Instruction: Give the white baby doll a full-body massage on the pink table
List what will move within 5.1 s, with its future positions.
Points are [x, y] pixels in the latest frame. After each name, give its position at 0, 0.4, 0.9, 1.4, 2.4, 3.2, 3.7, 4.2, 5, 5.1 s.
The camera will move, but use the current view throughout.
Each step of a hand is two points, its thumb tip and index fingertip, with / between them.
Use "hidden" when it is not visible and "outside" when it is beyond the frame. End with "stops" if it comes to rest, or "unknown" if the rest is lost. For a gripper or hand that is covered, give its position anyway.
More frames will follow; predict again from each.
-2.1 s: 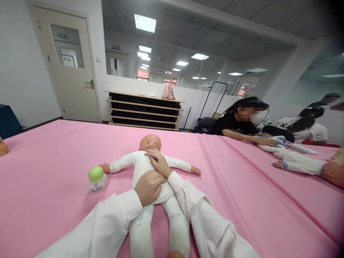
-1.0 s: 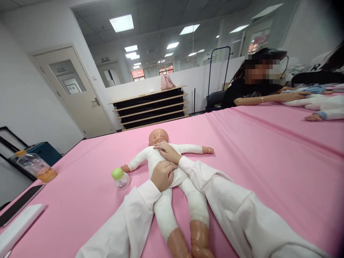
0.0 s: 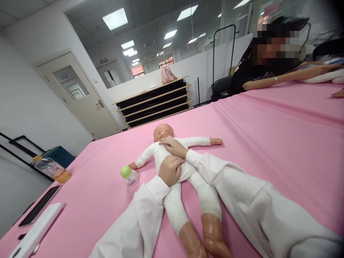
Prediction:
left hand: [178, 165]/[185, 162] [178, 166]/[186, 164] [179, 166]/[187, 164] [179, 167]/[188, 165] [182, 170]/[183, 173] [181, 166]/[188, 163] [172, 155]/[173, 147] [165, 151]/[164, 143] [147, 158]/[145, 152] [147, 158]/[142, 152]
right hand: [164, 145]/[158, 144] [165, 146]/[158, 145] [165, 149]/[160, 149] [166, 149]/[160, 151] [172, 148]/[169, 151] [170, 145]/[162, 146] [172, 147]/[164, 143] [172, 148]/[166, 143] [198, 149]/[194, 139] [199, 149]/[195, 138]

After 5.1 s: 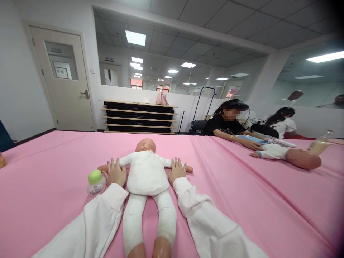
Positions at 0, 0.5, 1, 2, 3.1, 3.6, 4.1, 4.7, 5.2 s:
left hand: [122, 165]/[119, 158] [130, 167]/[127, 158] [120, 167]/[115, 158] [138, 231]/[145, 222] [138, 220]/[147, 210] [138, 220]/[146, 215] [144, 237]/[148, 231] [145, 236]/[149, 234] [145, 235]/[151, 235]
right hand: [172, 171]/[172, 159] [169, 172]/[165, 161] [176, 169]/[174, 160] [169, 218]/[156, 215] [168, 210]/[154, 207] [167, 213]/[154, 212] [163, 238]/[151, 228] [171, 224]/[156, 219] [166, 219]/[153, 216]

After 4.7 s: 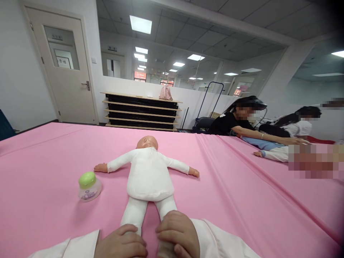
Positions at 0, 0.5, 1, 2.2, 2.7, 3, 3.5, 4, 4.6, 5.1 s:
left hand: outside outside [136, 238]/[147, 224] outside unknown
right hand: [177, 254]/[157, 238] [171, 244]/[154, 232] outside/[153, 244] outside/[150, 257] [168, 257]/[158, 238] [164, 179]/[159, 173] [154, 171]/[154, 165] [153, 167]/[152, 160] [155, 172]/[152, 167] [157, 188]/[154, 183]

